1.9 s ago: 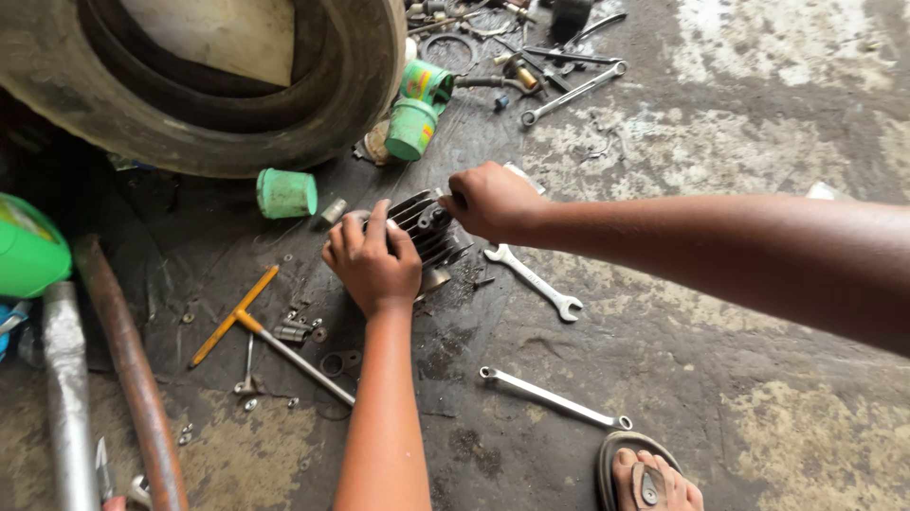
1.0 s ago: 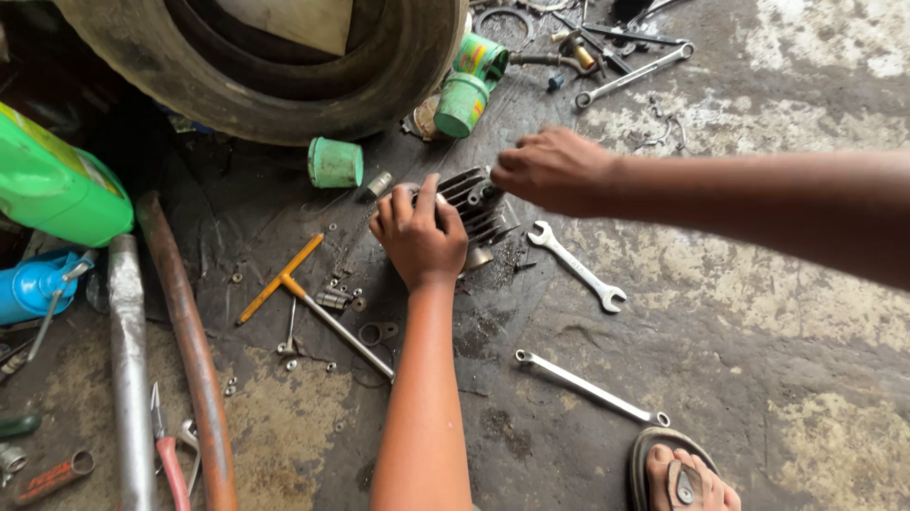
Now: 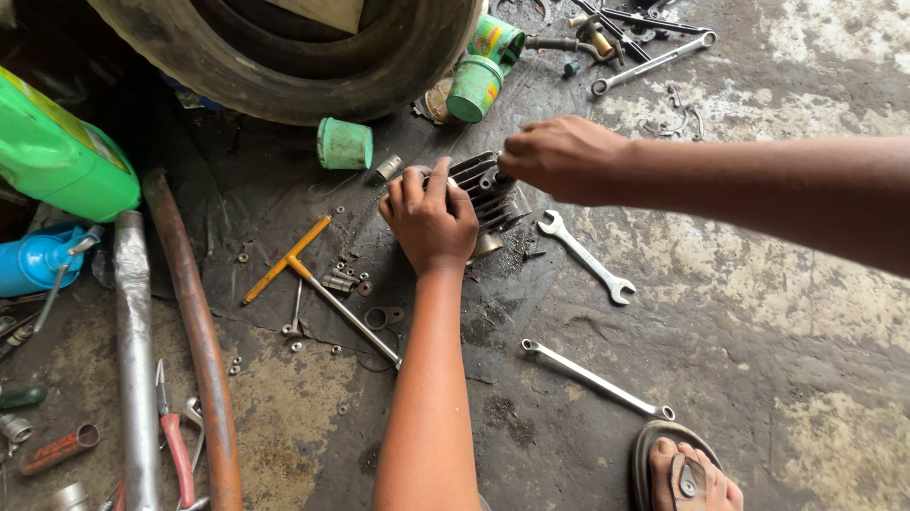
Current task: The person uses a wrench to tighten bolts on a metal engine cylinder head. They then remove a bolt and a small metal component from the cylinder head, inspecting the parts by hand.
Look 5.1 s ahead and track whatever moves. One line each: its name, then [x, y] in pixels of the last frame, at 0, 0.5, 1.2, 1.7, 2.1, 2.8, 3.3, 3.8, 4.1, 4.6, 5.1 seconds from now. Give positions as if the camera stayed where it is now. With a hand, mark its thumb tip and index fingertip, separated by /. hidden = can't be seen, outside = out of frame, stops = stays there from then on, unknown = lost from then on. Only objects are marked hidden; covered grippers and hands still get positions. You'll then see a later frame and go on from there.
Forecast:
right hand: [517, 171]/[516, 163] [507, 161]/[538, 170] [519, 164]/[535, 160] [527, 151]/[512, 158] [514, 164]/[546, 169] [522, 172]/[522, 164] [511, 166]/[537, 167] [512, 156]/[532, 158] [526, 161]/[520, 162] [511, 164]/[537, 166] [520, 152]/[528, 153]

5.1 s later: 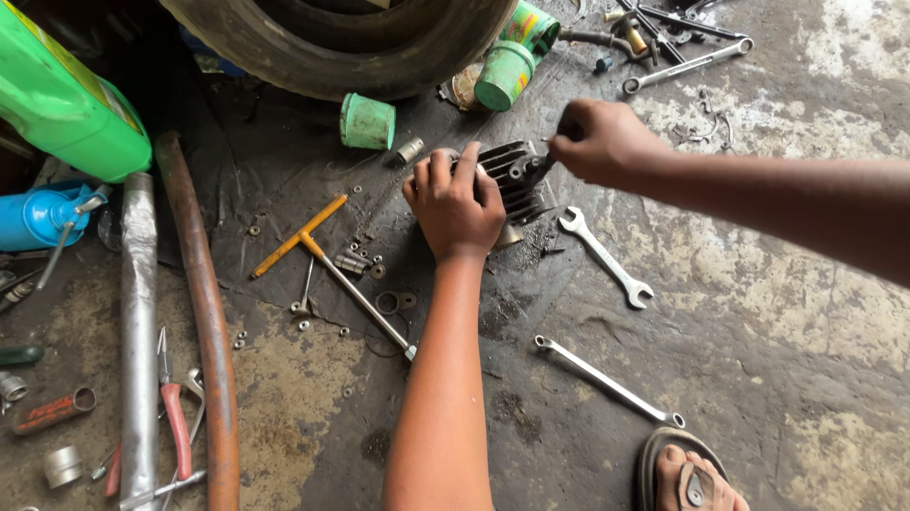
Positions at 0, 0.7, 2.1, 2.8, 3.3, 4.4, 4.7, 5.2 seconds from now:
right hand: [550, 142]/[557, 144] [571, 151]/[540, 147] [534, 186]/[522, 151] [532, 193]/[518, 162] [535, 182]/[524, 160] [524, 168]/[557, 167] [531, 159]/[534, 155] [526, 155]/[550, 147]

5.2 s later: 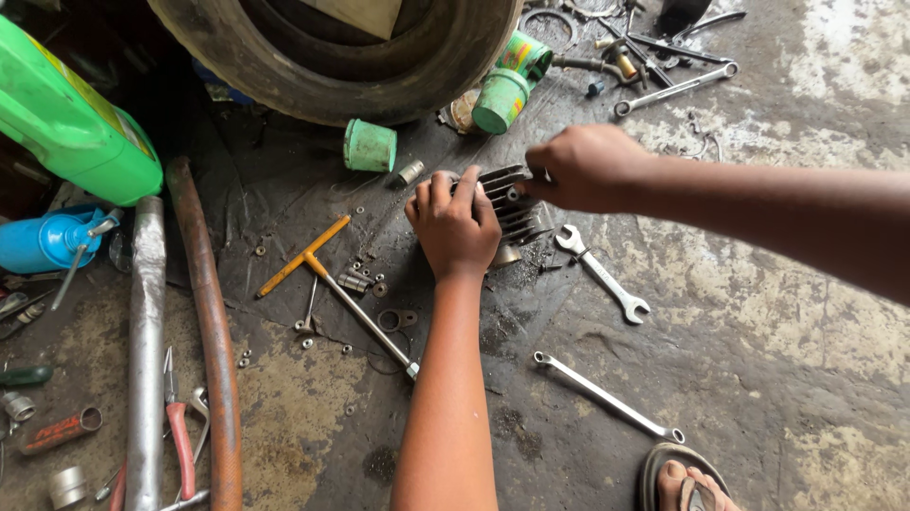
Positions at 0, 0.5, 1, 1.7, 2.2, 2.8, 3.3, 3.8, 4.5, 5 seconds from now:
finned metal cylinder head: [498, 210] [496, 210] [497, 211] [495, 210] [498, 213] [495, 216] [501, 214] [500, 205] [496, 219] [514, 223]
small dark metal component: [533, 185] [530, 187] [530, 190] [529, 188] [526, 194] [529, 197] [529, 195] [528, 181] [559, 167] [563, 215]
left hand: [479, 189]/[475, 168] [478, 191]/[475, 169] [477, 192]/[473, 171] [475, 192]/[473, 169] [478, 194]/[474, 171] [476, 198]/[474, 176] [479, 194]/[476, 171] [474, 185]/[472, 162] [470, 192]/[435, 154] [558, 239]/[537, 194]
right hand: [525, 182]/[548, 175] [534, 179]/[536, 177] [537, 181]/[527, 182] [532, 179]/[524, 180] [528, 195]/[532, 186] [525, 198]/[536, 185] [529, 195]/[539, 181] [524, 185]/[534, 171] [550, 181]/[547, 186] [556, 220]/[549, 208]

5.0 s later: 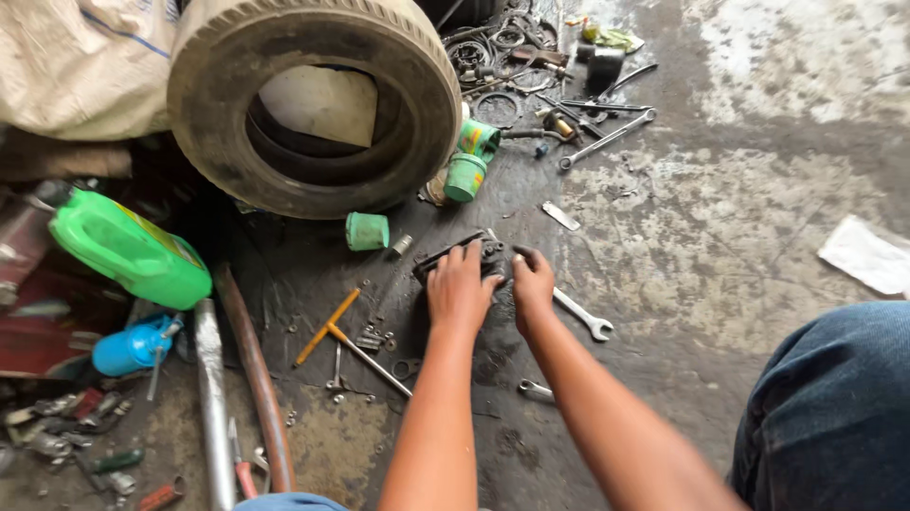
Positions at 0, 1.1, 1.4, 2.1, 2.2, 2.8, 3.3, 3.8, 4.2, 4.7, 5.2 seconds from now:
finned metal cylinder head: [472, 270] [482, 279] [478, 283] [480, 280] [480, 281] [480, 284] [467, 282] [483, 281] [475, 290] stops
small dark metal component: [522, 254] hidden hidden hidden hidden hidden hidden hidden [589, 229] [490, 237] [475, 213]
short steel bolt: hidden hidden hidden hidden hidden hidden hidden hidden [467, 242] [456, 234] [441, 220]
left hand: [501, 279]/[477, 245] [514, 263]/[489, 257] [513, 276]/[486, 262] [515, 268]/[490, 259] [515, 269]/[490, 257] [517, 262]/[492, 264] [502, 244]/[487, 273] [483, 241]/[482, 272] [449, 220]/[458, 246] [433, 208]/[451, 236] [443, 191]/[455, 198]
right hand: [515, 260]/[509, 250] [519, 277]/[514, 284] [520, 277]/[515, 286] [520, 276]/[515, 287] [523, 277]/[517, 286] [523, 277]/[516, 288] [523, 283]/[518, 291] [523, 280]/[518, 288] [584, 227]/[575, 236] [501, 207]/[479, 210] [491, 217]/[481, 207]

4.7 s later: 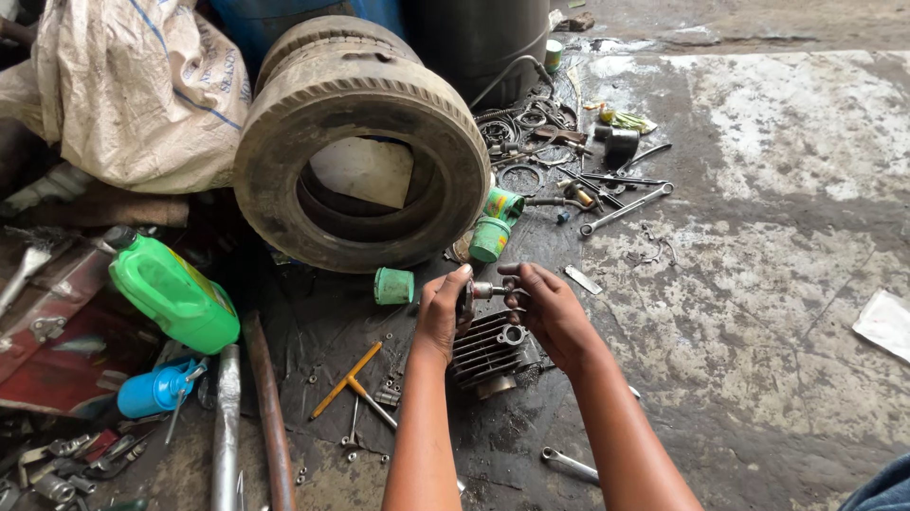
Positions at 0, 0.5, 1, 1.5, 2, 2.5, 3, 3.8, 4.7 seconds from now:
small dark metal component: [512, 294] [499, 271] [510, 271] [500, 280] [506, 268] [503, 269] [514, 265] [492, 265] [490, 269]
short steel bolt: [482, 290] [471, 277] [493, 262] [484, 267] [487, 259] [486, 266] hidden hidden [491, 275]
left hand: [463, 266]/[477, 292] [475, 252]/[484, 258] [496, 258]/[494, 256] [482, 262]/[481, 264] [483, 262]/[481, 249] [489, 260]/[489, 264] [487, 248]/[502, 254] [465, 245]/[479, 253] [469, 252]/[490, 252]
right hand: [523, 267]/[502, 270] [513, 276]/[504, 267] [527, 274]/[513, 266] [518, 279]/[506, 276] [525, 262]/[512, 260] [525, 263]/[513, 265] [510, 264]/[506, 262] [519, 264]/[493, 260] [497, 283]/[505, 256]

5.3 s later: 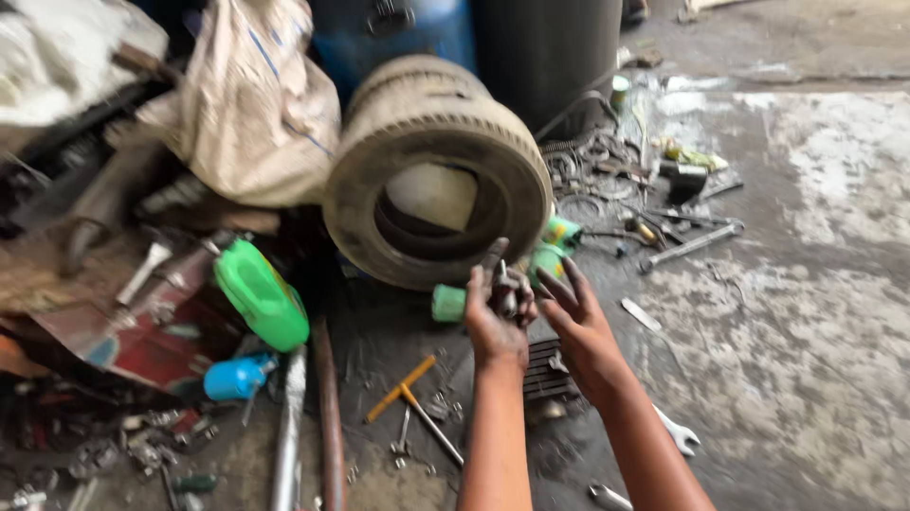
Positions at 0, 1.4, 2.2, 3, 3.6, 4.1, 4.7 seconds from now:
small dark metal component: [512, 298] [544, 340] [498, 357] [506, 290] [508, 294] [512, 300] [516, 301]
short steel bolt: [503, 281] [527, 332] [488, 339] [491, 283] [482, 301] [514, 309] [516, 310]
flat metal blade: [640, 314] [640, 314] [631, 333] [534, 292] [530, 308] [508, 307] [504, 320]
left hand: [473, 269]/[506, 248] [534, 332]/[534, 325] [498, 335]/[492, 317] [481, 284]/[490, 266] [473, 282]/[473, 262] [467, 284]/[516, 276] [476, 279]/[525, 279]
right hand: [546, 307]/[557, 263] [671, 341]/[673, 321] [665, 349]/[658, 343] [555, 290]/[547, 272] [533, 306]/[530, 285] [535, 299]/[538, 311] [562, 298]/[554, 309]

